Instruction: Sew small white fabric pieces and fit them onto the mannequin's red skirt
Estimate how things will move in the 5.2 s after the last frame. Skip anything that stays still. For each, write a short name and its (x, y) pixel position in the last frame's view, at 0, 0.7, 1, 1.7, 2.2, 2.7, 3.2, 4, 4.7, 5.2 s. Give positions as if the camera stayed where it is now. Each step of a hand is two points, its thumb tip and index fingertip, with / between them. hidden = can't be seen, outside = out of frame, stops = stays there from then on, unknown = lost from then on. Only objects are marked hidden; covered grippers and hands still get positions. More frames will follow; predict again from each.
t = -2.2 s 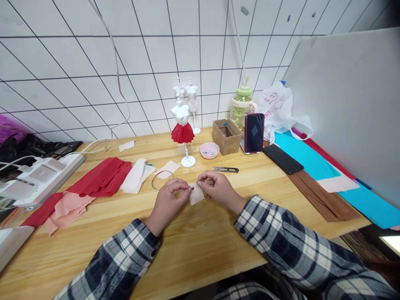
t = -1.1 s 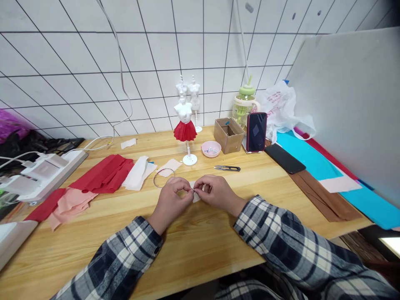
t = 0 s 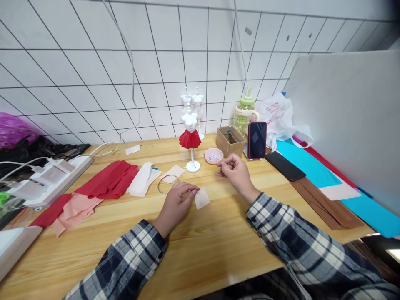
left hand: (195, 191)/(199, 192) (194, 192)/(198, 194) (192, 189)/(196, 190) (196, 191)/(199, 192) (197, 188)/(198, 181) (198, 187)/(198, 188) (202, 187)/(201, 188) (204, 188)/(201, 188) (201, 189)/(202, 190) (201, 190)/(202, 187)
right hand: (219, 164)/(225, 165) (236, 135)/(231, 134) (208, 175)/(204, 173) (200, 189)/(201, 190) (206, 183)/(205, 183) (206, 186)/(205, 186) (203, 185)/(204, 186) (204, 187)/(205, 186) stops

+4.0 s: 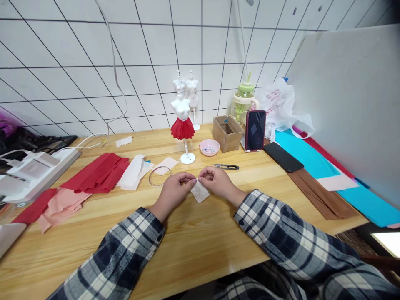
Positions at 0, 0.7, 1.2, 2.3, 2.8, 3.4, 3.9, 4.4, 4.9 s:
small white fabric piece: (199, 192) (198, 193) (198, 193) (198, 191) (200, 192) (200, 193) (195, 188) (199, 162) (191, 174)
left hand: (198, 181)/(196, 181) (195, 182)/(196, 183) (195, 183)/(197, 180) (190, 185)/(193, 185) (191, 186)/(195, 187) (193, 188)/(195, 191) (193, 183)/(192, 184) (184, 173)/(186, 165) (188, 179)/(188, 179)
right hand: (198, 180)/(199, 179) (200, 181)/(198, 180) (202, 180)/(200, 180) (203, 181)/(200, 180) (207, 180)/(200, 184) (200, 183)/(200, 180) (199, 181)/(197, 177) (204, 168)/(202, 169) (199, 183)/(192, 179)

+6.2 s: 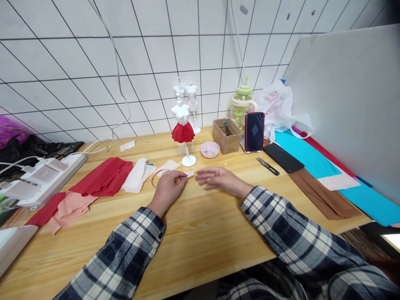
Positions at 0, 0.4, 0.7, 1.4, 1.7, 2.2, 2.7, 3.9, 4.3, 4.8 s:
small white fabric piece: (189, 174) (193, 176) (196, 180) stops
left hand: (187, 177)/(186, 176) (189, 182)/(190, 181) (192, 184)/(193, 185) (192, 185)/(194, 187) (193, 184)/(193, 186) (192, 184)/(192, 186) (193, 183)/(192, 185) (194, 185)/(197, 184) (194, 183)/(196, 185) (192, 181)/(194, 183)
right hand: (205, 179)/(196, 170) (218, 167)/(211, 167) (199, 185)/(196, 179) (202, 184)/(196, 183) (202, 184)/(196, 180) (203, 183)/(198, 178) (204, 182)/(199, 178) (203, 185)/(203, 185) (202, 183)/(202, 184) (202, 182)/(200, 179)

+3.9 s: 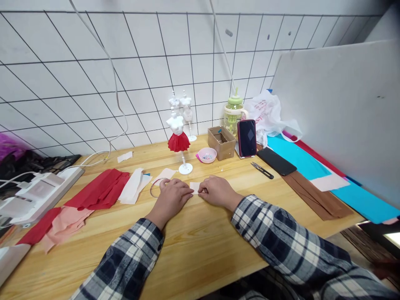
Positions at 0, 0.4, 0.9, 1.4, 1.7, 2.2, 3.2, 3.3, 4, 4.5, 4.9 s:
small white fabric piece: (194, 187) (194, 187) (194, 187) (194, 187) (194, 187) (197, 192) (196, 199) stops
right hand: (200, 194)/(200, 193) (199, 192)/(200, 192) (199, 190)/(197, 187) (199, 189)/(199, 189) (197, 190)/(196, 183) (199, 190)/(199, 191) (199, 192)/(198, 189) (199, 193)/(198, 189) (201, 193)/(199, 191) stops

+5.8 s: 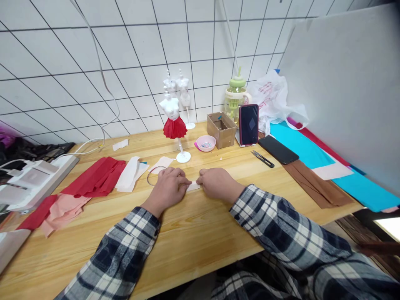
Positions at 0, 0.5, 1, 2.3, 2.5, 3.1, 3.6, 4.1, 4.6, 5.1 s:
thin roll of tape: (157, 176) (157, 176) (157, 175) (160, 171) (152, 167) (190, 178) (185, 180) (169, 178) (172, 182) (173, 182)
left hand: (188, 183)/(192, 185) (187, 179)/(188, 181) (165, 179)/(164, 174) (161, 178)/(166, 175) (160, 173)/(159, 169) (186, 189)/(178, 163) (186, 193)/(193, 189) (182, 189)/(185, 188) (185, 192)/(186, 195) (185, 192)/(187, 194)
right hand: (204, 184)/(201, 186) (199, 181)/(193, 181) (198, 175)/(197, 175) (211, 152)/(211, 160) (214, 149)/(216, 164) (196, 174)/(197, 174) (199, 179)/(187, 183) (179, 186)/(175, 177) (184, 188)/(184, 181) (185, 189)/(185, 185)

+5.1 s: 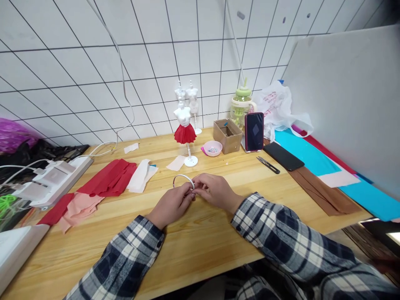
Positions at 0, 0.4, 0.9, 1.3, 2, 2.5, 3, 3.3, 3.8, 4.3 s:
thin roll of tape: (184, 184) (182, 183) (184, 183) (186, 187) (168, 178) stops
left hand: (194, 194)/(195, 196) (192, 192)/(194, 195) (192, 192)/(192, 196) (188, 194)/(188, 202) (175, 182)/(175, 177) (192, 190)/(196, 191) (193, 185)/(195, 188) (192, 185)/(198, 189) (195, 188)/(197, 188) (191, 187)/(190, 190)
right hand: (194, 191)/(194, 188) (196, 188)/(195, 189) (196, 187)/(195, 187) (194, 192)/(193, 192) (200, 180)/(199, 181) (196, 187)/(196, 187) (201, 179)/(199, 176) (196, 186)/(194, 185) (198, 185)/(196, 186) (193, 188)/(190, 187)

